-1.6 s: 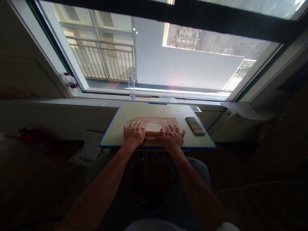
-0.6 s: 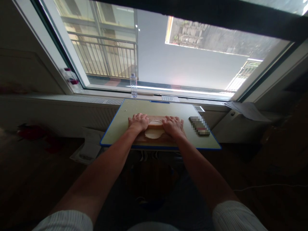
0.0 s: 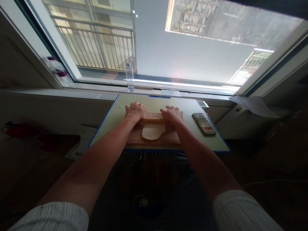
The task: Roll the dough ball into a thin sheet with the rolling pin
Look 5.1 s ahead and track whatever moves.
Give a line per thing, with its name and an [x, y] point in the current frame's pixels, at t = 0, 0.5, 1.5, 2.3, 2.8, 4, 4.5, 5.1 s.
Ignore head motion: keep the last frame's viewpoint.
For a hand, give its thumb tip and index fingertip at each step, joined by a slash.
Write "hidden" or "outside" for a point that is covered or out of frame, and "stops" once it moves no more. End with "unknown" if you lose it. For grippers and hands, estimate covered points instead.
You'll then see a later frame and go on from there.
wooden rolling pin: [154, 120] [154, 120] [154, 124] [154, 128] [155, 126] [152, 128] [154, 125] [154, 123]
left hand: [144, 107]/[144, 108] [145, 107]/[143, 108] [147, 113]/[145, 111] [146, 119]/[145, 117] [150, 113]/[147, 110] [148, 113]/[146, 112] [144, 109]/[143, 109] [147, 111]/[144, 112]
right hand: [162, 109]/[165, 108] [161, 110]/[166, 109] [163, 117]/[167, 112] [163, 122]/[168, 118] [161, 114]/[165, 114] [158, 115]/[162, 112] [164, 113]/[166, 115] [162, 112]/[165, 115]

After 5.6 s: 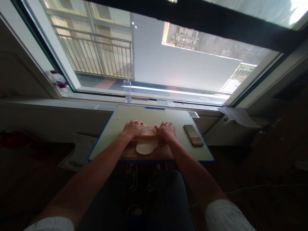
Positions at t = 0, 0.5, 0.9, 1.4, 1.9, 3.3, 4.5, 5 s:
wooden rolling pin: [149, 137] [148, 136] [148, 133] [148, 130] [149, 130] [149, 135] [151, 129] [151, 129]
left hand: [145, 126]/[143, 125] [145, 126]/[142, 127] [144, 123]/[141, 125] [143, 117]/[140, 121] [144, 115]/[141, 119] [143, 129]/[144, 127] [148, 119]/[146, 119] [147, 118]/[145, 118]
right hand: [157, 126]/[161, 126] [152, 129]/[156, 128] [153, 126]/[157, 127] [152, 121]/[157, 125] [152, 121]/[157, 122] [154, 133]/[157, 131] [155, 122]/[159, 121] [155, 121]/[160, 121]

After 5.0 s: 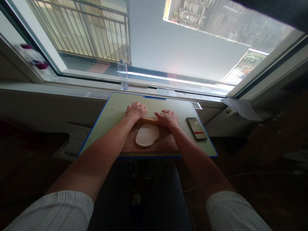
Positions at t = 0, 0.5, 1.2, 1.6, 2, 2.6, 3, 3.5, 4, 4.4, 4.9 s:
wooden rolling pin: [151, 121] [150, 125] [150, 131] [149, 128] [149, 125] [148, 121] [148, 122] [149, 129] [151, 129] [153, 127] [155, 124]
left hand: [146, 109]/[144, 109] [144, 115]/[142, 114] [143, 128]/[138, 121] [142, 121]/[140, 118] [141, 117]/[141, 115] [141, 112]/[140, 110] [142, 113]/[141, 111] [141, 121]/[142, 118] [145, 118]/[145, 115] [148, 114]/[148, 110] [151, 111]/[150, 108]
right hand: [155, 113]/[160, 113] [156, 119]/[161, 117] [156, 126]/[159, 125] [156, 124]/[155, 122] [154, 115]/[158, 112] [151, 110]/[157, 108] [152, 112]/[157, 110] [157, 126]/[158, 124] [159, 126]/[161, 119] [158, 122]/[162, 119] [161, 117]/[164, 115]

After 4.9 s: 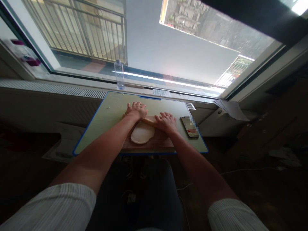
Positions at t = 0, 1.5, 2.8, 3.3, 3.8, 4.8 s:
left hand: [147, 110]/[145, 107] [142, 114]/[141, 114] [145, 108]/[143, 108] [142, 116]/[140, 115] [140, 121]/[137, 116] [142, 110]/[140, 108]
right hand: [156, 116]/[159, 114] [153, 119]/[158, 118] [155, 111]/[160, 112] [155, 118]/[158, 119] [154, 122]/[157, 121] [152, 110]/[158, 110]

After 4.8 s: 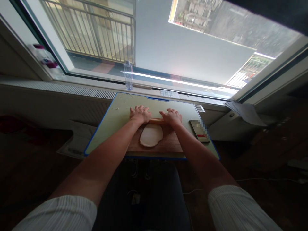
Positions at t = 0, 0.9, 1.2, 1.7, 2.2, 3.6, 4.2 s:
wooden rolling pin: [155, 121] [155, 130] [155, 131] [151, 128] [148, 124] [151, 129] [150, 121]
left hand: [150, 112]/[148, 110] [150, 124]/[146, 118] [148, 129]/[145, 123] [145, 122]/[143, 118] [141, 112]/[141, 112] [144, 122]/[143, 119] [143, 112]/[142, 112]
right hand: [161, 112]/[167, 112] [162, 125]/[165, 124] [162, 127]/[166, 123] [158, 120]/[158, 116] [153, 113]/[157, 110] unknown

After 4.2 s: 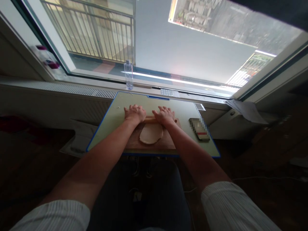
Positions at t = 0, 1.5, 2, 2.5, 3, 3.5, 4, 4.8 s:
wooden rolling pin: [150, 120] [151, 126] [151, 124] [151, 120] [151, 119] [151, 122] [152, 125] [151, 121]
left hand: [143, 111]/[142, 111] [147, 120]/[145, 118] [146, 116]/[145, 115] [146, 111]/[144, 110] [147, 109]/[143, 108] [147, 114]/[145, 112] [146, 117]/[145, 116] [146, 113]/[145, 111]
right hand: [154, 111]/[158, 108] [157, 124]/[159, 121] [156, 118]/[160, 118] [153, 110]/[160, 108] [152, 108]/[160, 107] [155, 114]/[161, 112] [158, 120]/[161, 121] [157, 114]/[159, 112]

